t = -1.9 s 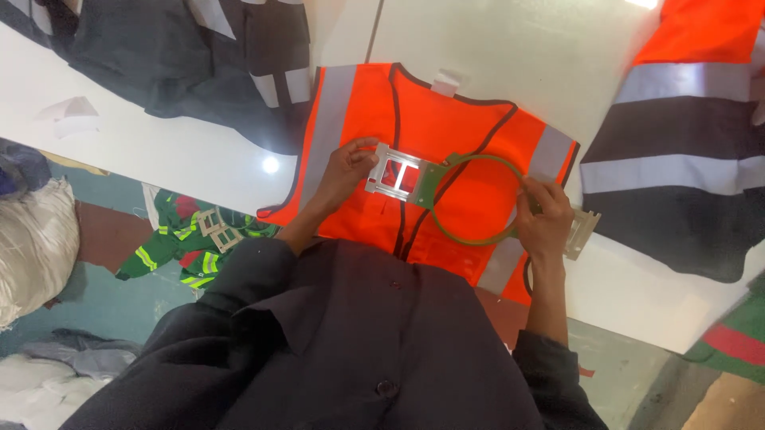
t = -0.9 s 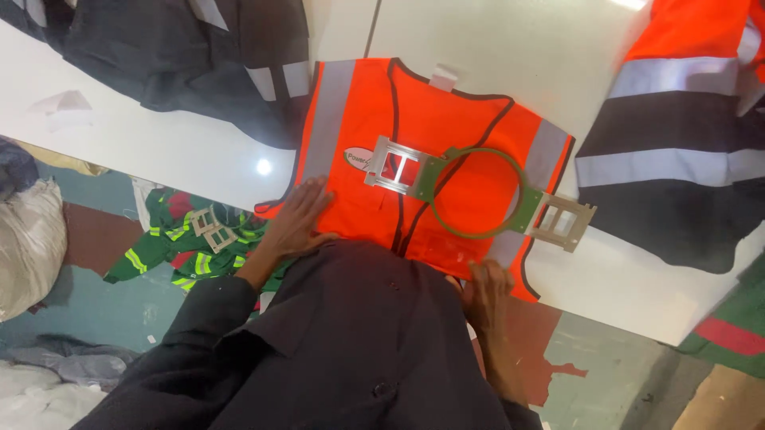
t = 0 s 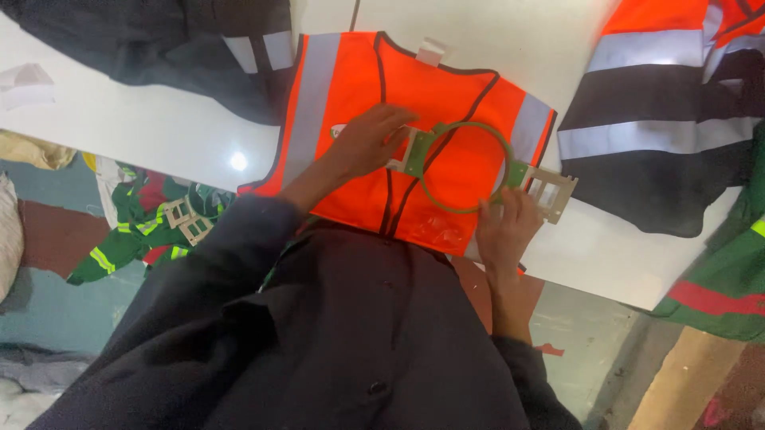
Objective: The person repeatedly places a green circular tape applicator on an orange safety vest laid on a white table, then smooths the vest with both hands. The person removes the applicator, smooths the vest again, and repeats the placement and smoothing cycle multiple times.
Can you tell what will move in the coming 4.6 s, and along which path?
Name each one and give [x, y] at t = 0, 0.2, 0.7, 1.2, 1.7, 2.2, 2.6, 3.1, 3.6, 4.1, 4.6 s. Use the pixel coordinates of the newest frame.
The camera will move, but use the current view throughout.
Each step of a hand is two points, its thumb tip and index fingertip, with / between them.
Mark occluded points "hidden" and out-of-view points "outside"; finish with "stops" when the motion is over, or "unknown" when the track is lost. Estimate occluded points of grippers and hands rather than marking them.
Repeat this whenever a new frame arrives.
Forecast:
green circular hoop with metal brackets: [466, 167] [466, 171] [458, 179] [458, 176] [461, 185] [460, 177] stops
left hand: [407, 133]/[414, 118] [469, 127]/[465, 122] [458, 110]/[459, 112] [461, 122]/[453, 126] [448, 127]/[452, 119] [470, 125]/[455, 126] [463, 117]/[452, 119] [464, 119]/[455, 120] [354, 114]/[355, 105] [342, 130]/[344, 110] [345, 130]/[344, 109]
right hand: [481, 202]/[504, 190] [500, 169]/[513, 152] [505, 173]/[504, 153] [506, 167]/[504, 148] [510, 176]/[509, 157] [508, 169]/[506, 150] [506, 167]/[505, 146] stops

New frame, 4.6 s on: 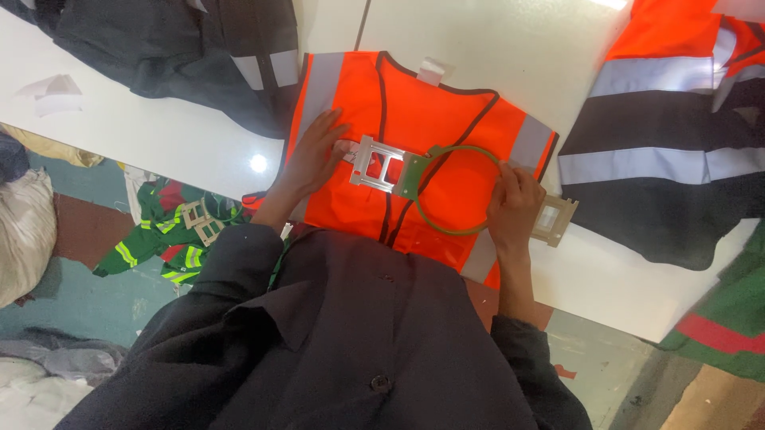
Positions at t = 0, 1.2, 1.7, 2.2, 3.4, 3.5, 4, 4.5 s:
left hand: [345, 147]/[345, 127] [347, 145]/[347, 132] [334, 203]/[324, 165] [334, 218]/[320, 178] [422, 166]/[434, 145] [425, 165]/[435, 145] [432, 151]/[427, 142] [453, 134]/[438, 139]
right hand: [501, 181]/[500, 165] [501, 185]/[511, 171] [460, 253]/[491, 248] [446, 267]/[473, 250] [489, 197]/[493, 169] [488, 197]/[493, 170] [495, 192]/[494, 170] [496, 191]/[495, 167]

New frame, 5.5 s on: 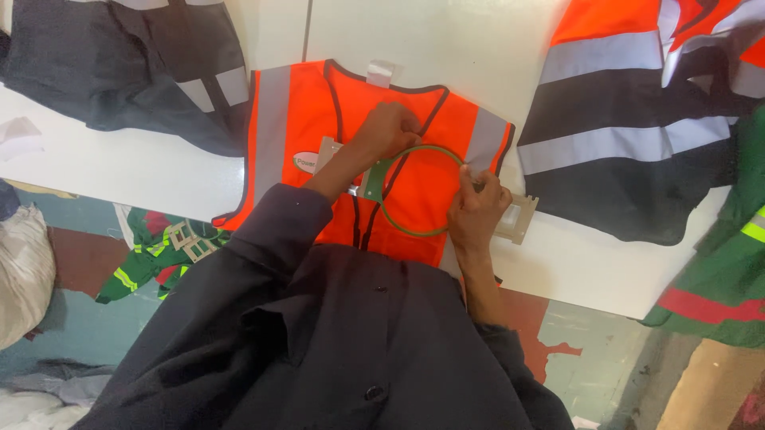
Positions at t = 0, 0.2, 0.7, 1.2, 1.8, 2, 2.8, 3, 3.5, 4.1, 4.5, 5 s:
left hand: [416, 141]/[414, 134] [416, 139]/[408, 135] [377, 227]/[370, 225] [375, 211]/[370, 211] [388, 271]/[402, 262] [386, 272]/[405, 264] [387, 173]/[383, 159] [394, 170]/[391, 156] [397, 171]/[395, 152] [397, 171]/[399, 156] [398, 169]/[401, 155] [343, 248]/[338, 218]
right hand: [464, 190]/[462, 167] [465, 188]/[463, 164] [461, 190]/[457, 165] [460, 190]/[456, 165] [461, 189]/[456, 163] [462, 190]/[457, 164] [465, 189]/[461, 164] [464, 188]/[462, 161] [464, 191]/[462, 161] [463, 191]/[461, 165] [458, 190]/[462, 164] [441, 255]/[455, 237]

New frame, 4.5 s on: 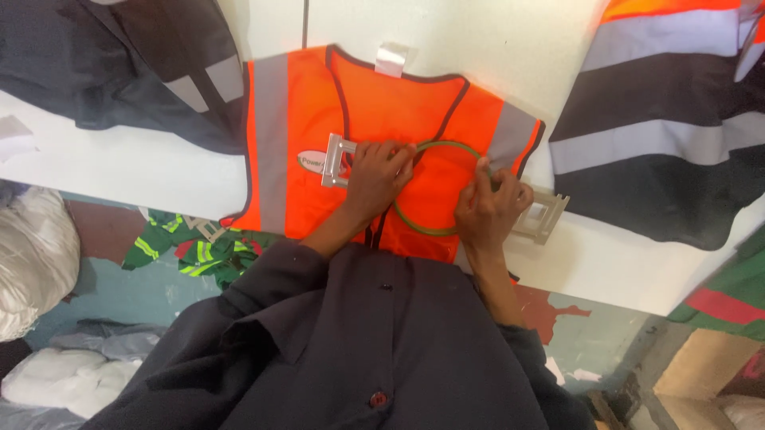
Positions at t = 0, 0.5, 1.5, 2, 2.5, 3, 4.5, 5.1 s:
green circular hoop with metal brackets: [440, 189] [445, 193] [445, 193] [439, 195] [439, 191] [439, 189] [447, 211] [454, 317]
orange safety vest with oval logo: [381, 168] [381, 168] [381, 189] stops
left hand: [409, 162]/[411, 147] [351, 244]/[344, 215] [311, 248]/[320, 234] [403, 178]/[410, 160] [404, 168]/[416, 145] [403, 177]/[420, 147] [420, 166]/[437, 139] [332, 206]/[311, 167]
right hand: [476, 186]/[482, 158] [455, 253]/[471, 237] [470, 283]/[473, 267] [478, 193]/[481, 166] [480, 188]/[478, 156] [479, 188]/[478, 157] [479, 188]/[483, 160] [482, 257]/[533, 243]

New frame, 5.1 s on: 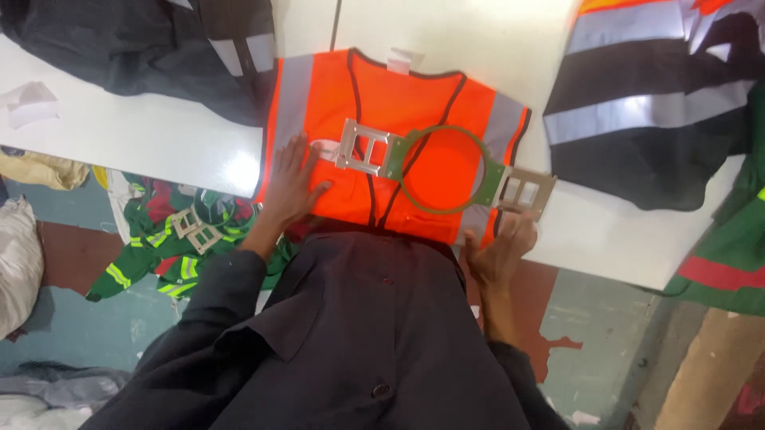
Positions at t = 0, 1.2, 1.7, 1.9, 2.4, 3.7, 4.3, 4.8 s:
green circular hoop with metal brackets: [443, 170] [443, 170] [443, 170] [443, 170] [443, 170] [454, 111] [463, 129] [464, 133]
orange safety vest with oval logo: [387, 159] [395, 119] [396, 128] [407, 126] [399, 120] stops
left hand: [329, 185]/[314, 145] [326, 84]/[315, 39] [329, 206]/[310, 169] [344, 179]/[327, 138] [336, 185]/[327, 144] [446, 75]/[435, 80] [433, 79]/[432, 86] [431, 84]/[430, 84]
right hand: [468, 234]/[513, 214] [505, 109]/[531, 74] [438, 262]/[466, 223] [456, 246]/[491, 218] [454, 246]/[491, 215] [490, 98]/[494, 97] [500, 103]/[503, 104] [500, 107]/[504, 106]

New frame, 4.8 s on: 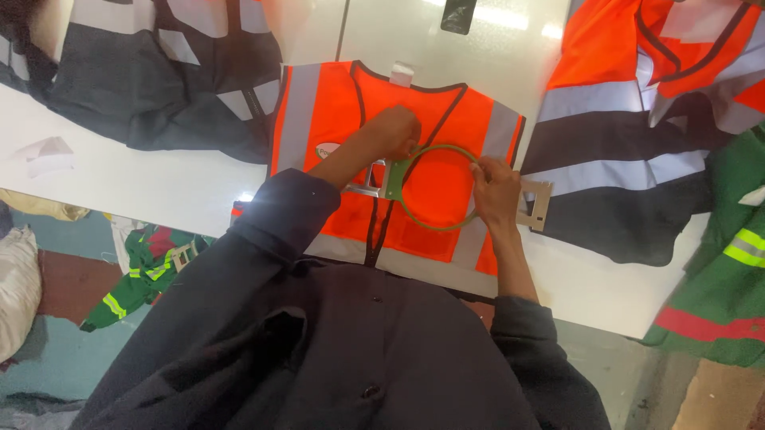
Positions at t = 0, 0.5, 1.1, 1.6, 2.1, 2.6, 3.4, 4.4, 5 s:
green circular hoop with metal brackets: [441, 188] [458, 227] [547, 250] [566, 250] stops
green outer ring with adjusting screw: hidden [402, 159] [402, 159] [402, 159] [421, 161] stops
left hand: [411, 144]/[411, 144] [403, 147]/[406, 134] [306, 261]/[331, 245] [353, 224]/[355, 201] [426, 162]/[410, 166] [413, 169]/[410, 172] [418, 174]/[410, 173] [414, 167]/[415, 170] [420, 171]/[415, 171]
right hand: [473, 165]/[476, 164] [491, 207]/[499, 202] [571, 254]/[600, 254] [425, 264]/[446, 242] [420, 229]/[421, 224] stops

